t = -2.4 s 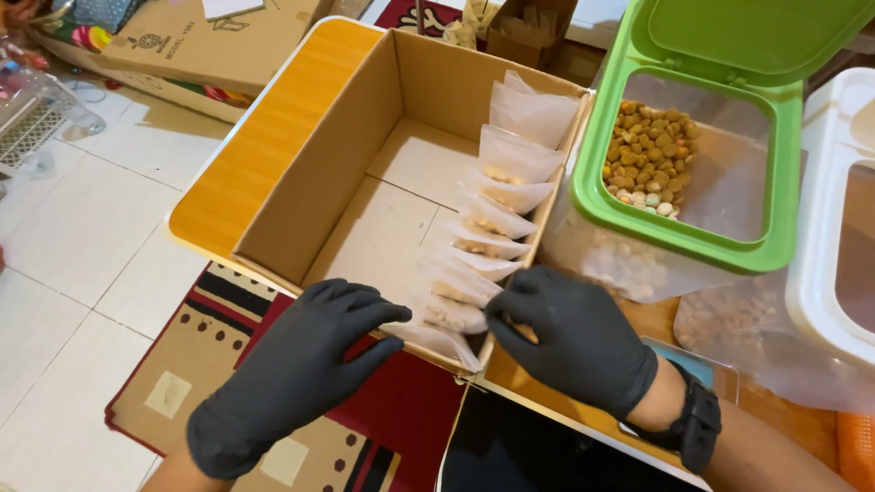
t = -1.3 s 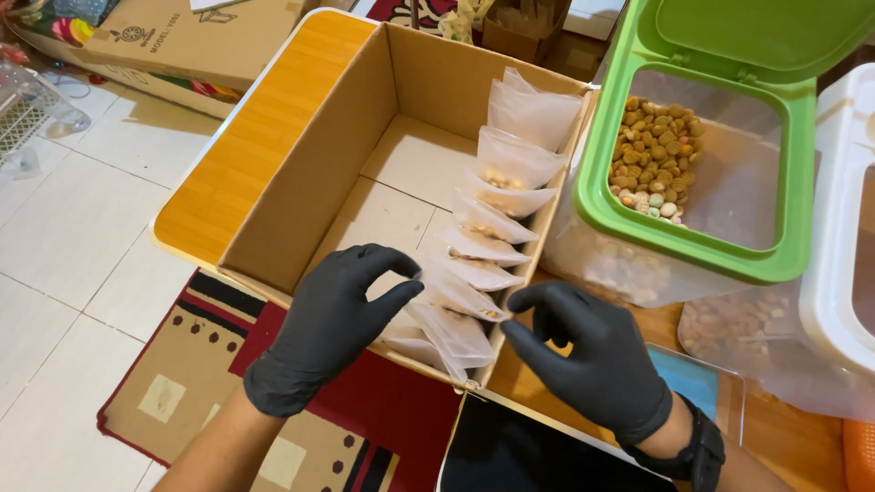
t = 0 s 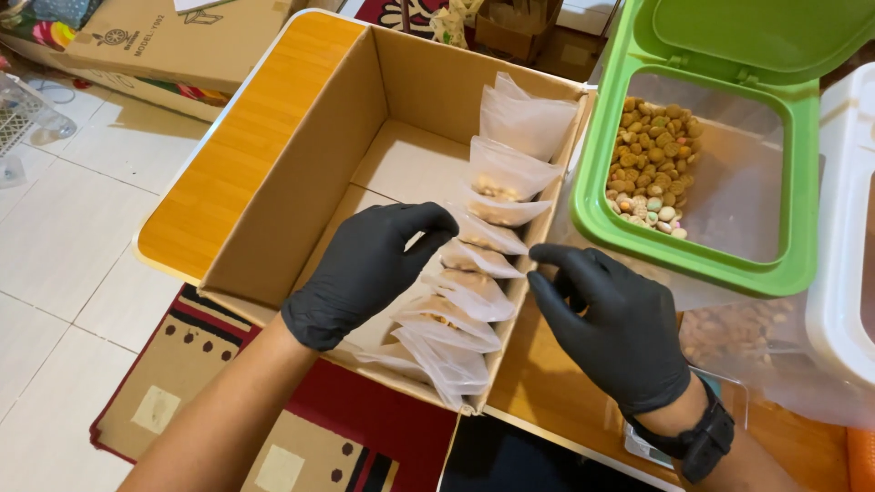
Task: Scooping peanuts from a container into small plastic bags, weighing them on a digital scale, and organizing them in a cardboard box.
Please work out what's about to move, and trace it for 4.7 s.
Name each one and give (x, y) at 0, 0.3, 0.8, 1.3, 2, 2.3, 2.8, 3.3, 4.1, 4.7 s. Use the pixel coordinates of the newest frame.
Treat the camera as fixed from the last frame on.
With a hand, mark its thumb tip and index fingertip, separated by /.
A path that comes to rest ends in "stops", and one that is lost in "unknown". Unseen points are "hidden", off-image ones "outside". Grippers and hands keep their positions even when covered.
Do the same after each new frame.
left hand: (449, 233)/(450, 235) (433, 207)/(434, 191) (431, 212)/(444, 197) (409, 288)/(389, 310) (414, 336)/(393, 350) (425, 309)/(428, 289) (447, 224)/(446, 204) (478, 171)/(457, 190) (467, 188)/(460, 188) (487, 87)/(474, 66)
right hand: (535, 277)/(533, 262) (525, 262)/(529, 258) (501, 345)/(489, 319) (458, 418)/(455, 394) (475, 413)/(468, 377) (503, 369)/(502, 316) (481, 370)/(479, 306) (514, 345)/(507, 287) (534, 353)/(525, 304) (543, 372)/(539, 321)

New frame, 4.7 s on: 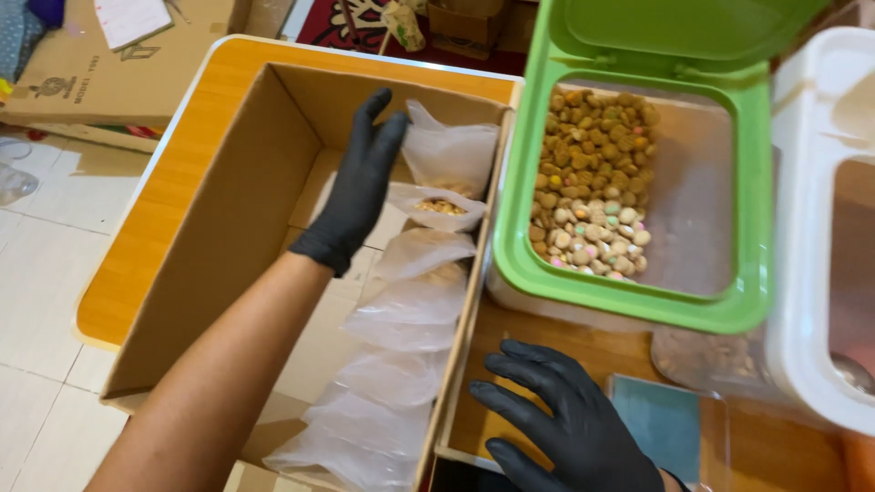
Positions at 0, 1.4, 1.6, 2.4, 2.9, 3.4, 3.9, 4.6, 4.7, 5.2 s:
left hand: (397, 121)/(388, 92) outside outside outside outside outside/(609, 466) (603, 465)/(614, 448) (584, 469)/outside (587, 471)/(595, 462) (564, 472)/outside
right hand: (488, 440)/(477, 385) outside outside outside outside outside (800, 480)/(766, 476) outside outside outside

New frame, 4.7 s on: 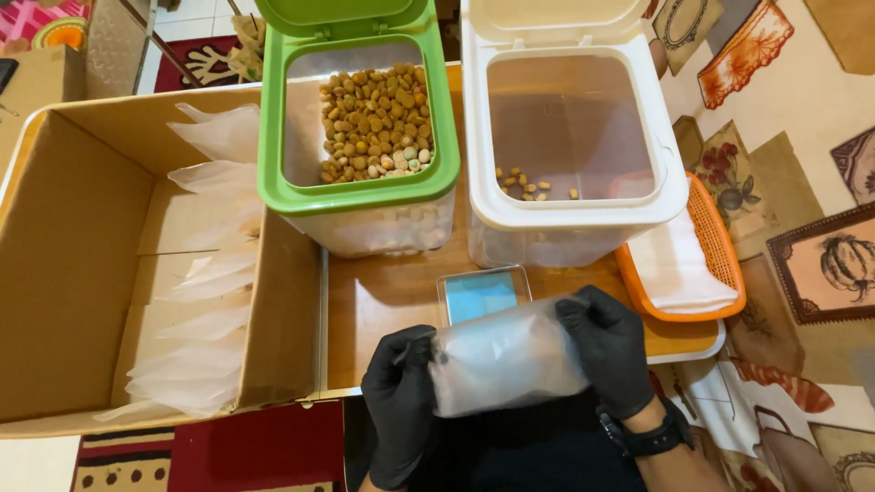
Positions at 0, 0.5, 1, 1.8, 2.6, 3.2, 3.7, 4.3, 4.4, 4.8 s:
empty translucent plastic bag: (503, 358) (499, 365) (503, 381) (516, 434) (520, 407) (520, 401) (529, 400) (510, 377) (507, 379) (496, 354)
left hand: (421, 343)/(428, 336) (412, 355)/(429, 378) (473, 379)/(439, 335) (485, 393)/(496, 370) (525, 411)/(525, 383) (538, 420)/(538, 383) (532, 406)/(516, 385) (518, 398)/(499, 383) (531, 410)/(500, 387) (472, 397)/(468, 369)
right hand: (561, 303)/(569, 324) (568, 301)/(585, 345) (530, 374)/(522, 381) (522, 364)/(529, 374) (523, 382)/(534, 380) (525, 384)/(531, 381) (522, 384)/(536, 382) (526, 418)/(510, 384) (521, 402)/(519, 380) (539, 357)/(538, 339)

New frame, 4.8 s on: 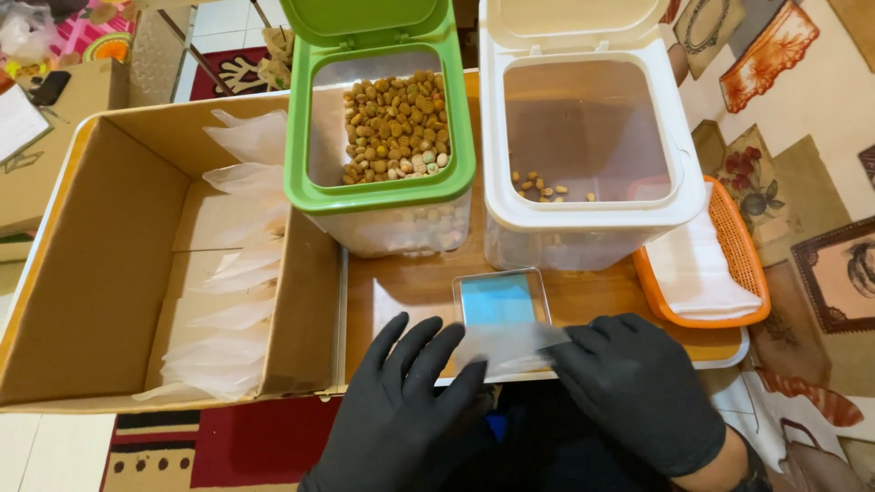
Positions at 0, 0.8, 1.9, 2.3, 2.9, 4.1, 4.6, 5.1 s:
empty translucent plastic bag: (506, 350) (475, 321) (479, 324) (496, 329) (494, 328) (488, 322) (482, 324) (495, 373)
left hand: (481, 390)/(477, 361) (512, 369)/(493, 337) (484, 373)/(470, 352) (474, 370)/(455, 362) (465, 361)/(448, 340) (463, 351)/(449, 364) (470, 366)/(468, 363) (449, 400)/(459, 416)
right hand: (550, 355)/(548, 337) (527, 364)/(517, 333) (502, 377)/(507, 336) (546, 340)/(562, 335) (535, 345)/(549, 343) (537, 358)/(548, 361) (534, 347)/(546, 336) (546, 388)/(553, 405)

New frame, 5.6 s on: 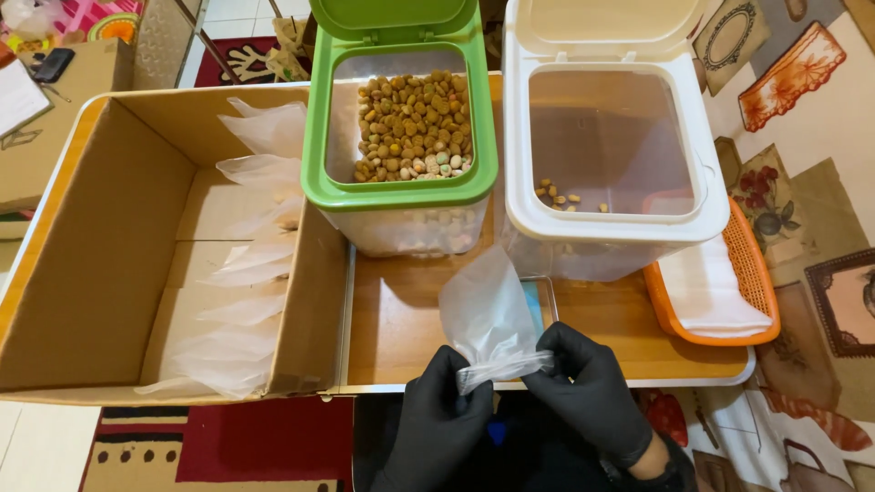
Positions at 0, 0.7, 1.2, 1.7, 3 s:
left hand: (488, 380)/(473, 390) (475, 358)/(467, 364) (473, 362)/(461, 348) (477, 354)/(470, 352) (450, 349)/(439, 331)
right hand: (518, 367)/(544, 373) (548, 332)/(569, 336) (547, 338)/(552, 319) (515, 387)/(515, 356) (533, 400)/(511, 376)

